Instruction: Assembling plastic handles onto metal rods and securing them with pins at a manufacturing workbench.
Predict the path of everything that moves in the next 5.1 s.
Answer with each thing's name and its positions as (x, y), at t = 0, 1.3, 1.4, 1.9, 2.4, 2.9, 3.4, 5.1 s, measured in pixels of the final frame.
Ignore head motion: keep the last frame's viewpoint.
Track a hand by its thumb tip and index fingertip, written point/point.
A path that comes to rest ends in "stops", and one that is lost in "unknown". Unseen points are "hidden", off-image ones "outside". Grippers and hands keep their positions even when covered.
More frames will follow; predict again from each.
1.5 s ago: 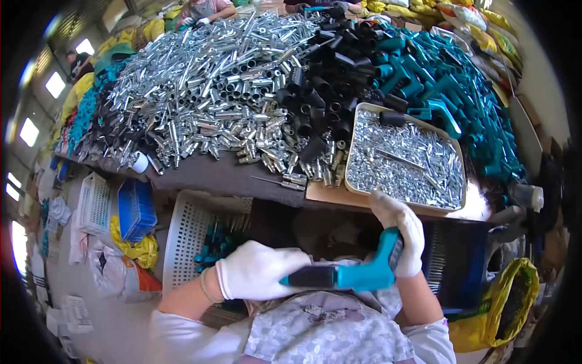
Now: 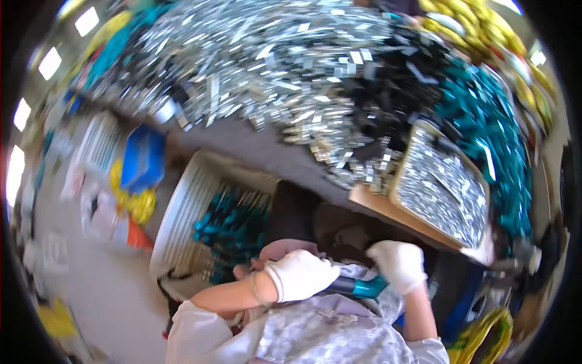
teal pistol-grip handle with black sleeve: (367, 287) (396, 276) (393, 278) (391, 288) (390, 285) (391, 288) (395, 286) (347, 253)
short silver metal fitting: (336, 180) (330, 192) (333, 239) (323, 256) (333, 262) (325, 258) (326, 256) hidden
left hand: (323, 280)/(325, 273) (345, 202)/(346, 190) (343, 245)/(341, 232) (333, 264)/(340, 255) (330, 269)/(343, 263) (331, 267)/(335, 255) (332, 262)/(339, 250) (345, 261)/(343, 250)
right hand: (372, 254)/(371, 250) (362, 263)/(375, 231) (358, 271)/(366, 242) (352, 282)/(355, 261) (356, 282)/(356, 264) (353, 282)/(357, 263) (354, 280)/(359, 262) (337, 224)/(337, 218)

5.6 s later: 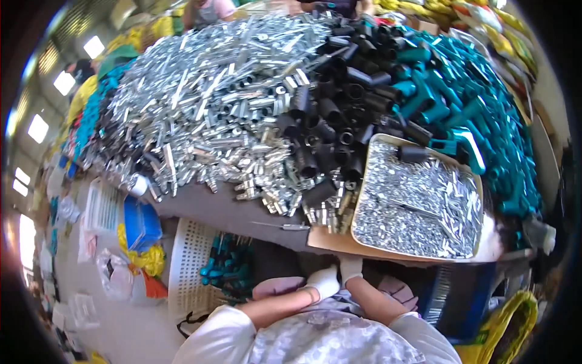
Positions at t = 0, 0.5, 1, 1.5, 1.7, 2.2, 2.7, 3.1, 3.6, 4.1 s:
teal pistol-grip handle with black sleeve: hidden hidden hidden hidden hidden hidden (332, 281) (337, 275) (312, 273) (274, 268)
left hand: (343, 281)/(337, 273) (337, 277)/(331, 275) (331, 283)/(326, 276) (337, 283)/(332, 275) (339, 282)/(332, 274) (337, 282)/(330, 272) (343, 284)/(341, 277) (330, 284)/(334, 272) (336, 282)/(331, 274) (263, 289)/(261, 260)
right hand: (338, 256)/(338, 251) (330, 258)/(331, 250) (321, 255)/(322, 250) (329, 258)/(334, 250) (330, 251)/(330, 251) (330, 254)/(331, 252) (326, 254)/(327, 252) (325, 252)/(329, 243) (326, 252)/(327, 251) (374, 255)/(368, 250)

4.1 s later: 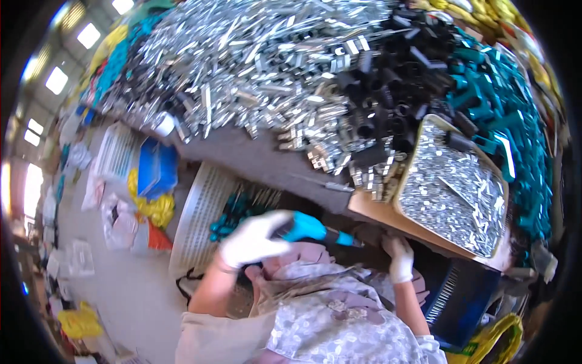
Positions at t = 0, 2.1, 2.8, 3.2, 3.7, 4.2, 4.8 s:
bunch of silver metal tubes: hidden (295, 1) (308, 8) (354, 32) (324, 47) stops
left hand: (289, 248)/(292, 217) (235, 7)/(224, 7) outside/(298, 0) (368, 25)/(357, 14) (317, 133)/(311, 89) (308, 153)/(295, 115) (240, 133)/(237, 117)
right hand: (397, 237)/(390, 231) outside (299, 1)/(315, 2) (358, 17)/(354, 14) (331, 196)/(308, 168) (337, 194)/(321, 158) (350, 135)/(352, 134)

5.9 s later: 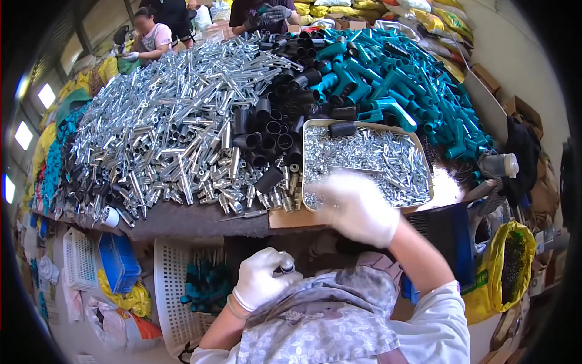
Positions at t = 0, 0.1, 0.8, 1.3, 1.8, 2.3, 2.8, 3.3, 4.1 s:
silver metal tube: (284, 268) (282, 269) (270, 253) (306, 279) (309, 283) (313, 282) (303, 279) (308, 266) (288, 274)
slotted silver valve fitting: (301, 228) (302, 232) (308, 262) (331, 276) (329, 282) (327, 276) (325, 271) (325, 253) (310, 256)
coil spring: hidden hidden (327, 264) hidden hidden hidden (338, 267) (335, 245) (323, 245)
thin metal needle rod: hidden hidden hidden hidden hidden hidden hidden (367, 254) (328, 272)
left hand: (298, 276)/(291, 264) (299, 277)/(292, 264) (263, 251)/(255, 227) (310, 288)/(312, 268) (314, 288)/(316, 277) (323, 285)/(327, 271) (314, 282)/(315, 268) (315, 276)/(311, 255) (302, 278)/(296, 258)
right hand: (323, 208)/(313, 191) (338, 157)/(330, 147) (340, 271)/(332, 260) (343, 276)/(334, 259) (425, 238)/(423, 236) (422, 247)/(422, 239) (421, 239)/(421, 236) (395, 258)/(400, 249) (335, 276)/(332, 269)

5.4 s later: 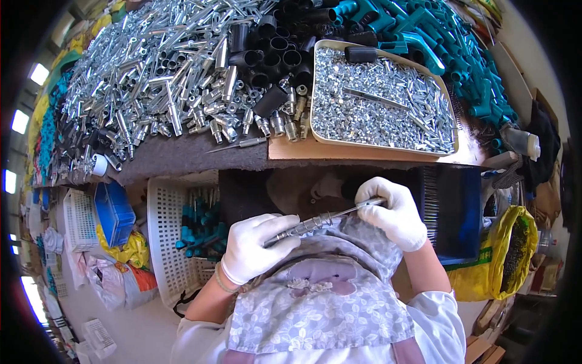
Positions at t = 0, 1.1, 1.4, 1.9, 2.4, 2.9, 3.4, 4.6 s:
silver metal tube: (283, 236) (288, 233) (288, 230) (287, 224) (289, 220) (281, 211) (299, 227) hidden
slotted silver valve fitting: (311, 224) (316, 220) (316, 218) (312, 215) (316, 208) (309, 198) (322, 222) (321, 226)
coil spring: (326, 218) (333, 214) (330, 212) (328, 208) (331, 201) (323, 191) hidden hidden
thin metal needle rod: (355, 208) (330, 215) hidden hidden hidden hidden hidden hidden
teal plastic handle shell: (393, 46) (393, 46) (393, 46) (393, 46) (397, 54) (401, 64) (357, 211) (321, 226)
left hand: (296, 240)/(293, 222) (302, 236)/(301, 218) (300, 233)/(298, 217) (297, 231)/(295, 215) (304, 226)/(303, 205) (294, 218)/(292, 197) (310, 236)/(311, 216) (317, 244)/(315, 218)
right hand: (363, 211)/(360, 206) (333, 242)/(331, 213) (346, 241)/(343, 202) (455, 70)/(452, 66) (390, 51)/(391, 49) (419, 94)/(421, 83) (365, 227)/(366, 201) (415, 121)/(412, 118)

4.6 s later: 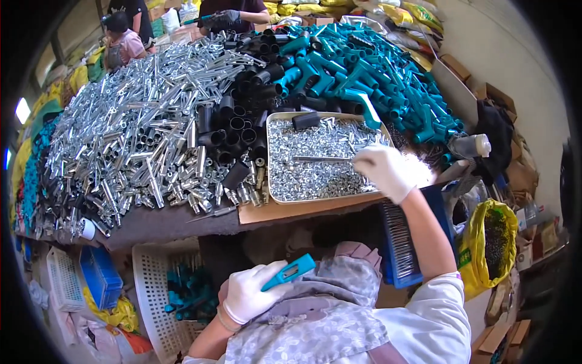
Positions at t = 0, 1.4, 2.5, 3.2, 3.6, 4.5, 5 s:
slotted silver valve fitting: (291, 271) (277, 265) hidden hidden (295, 265) hidden hidden
teal plastic handle shell: (291, 271) (278, 265) (290, 281) (290, 274) (296, 265) (288, 271) (289, 272)
left hand: (291, 287)/(285, 266) (278, 281)/(271, 262) (292, 292)/(288, 273) (282, 283)/(285, 264) (289, 282)/(285, 257) (287, 280)/(290, 242) (293, 282)/(286, 241)
right hand: (356, 167)/(354, 165) (301, 226)/(299, 220) (300, 286)/(306, 272) (302, 270)/(302, 256) (329, 173)/(334, 171) (295, 277)/(291, 257) (303, 276)/(291, 259)

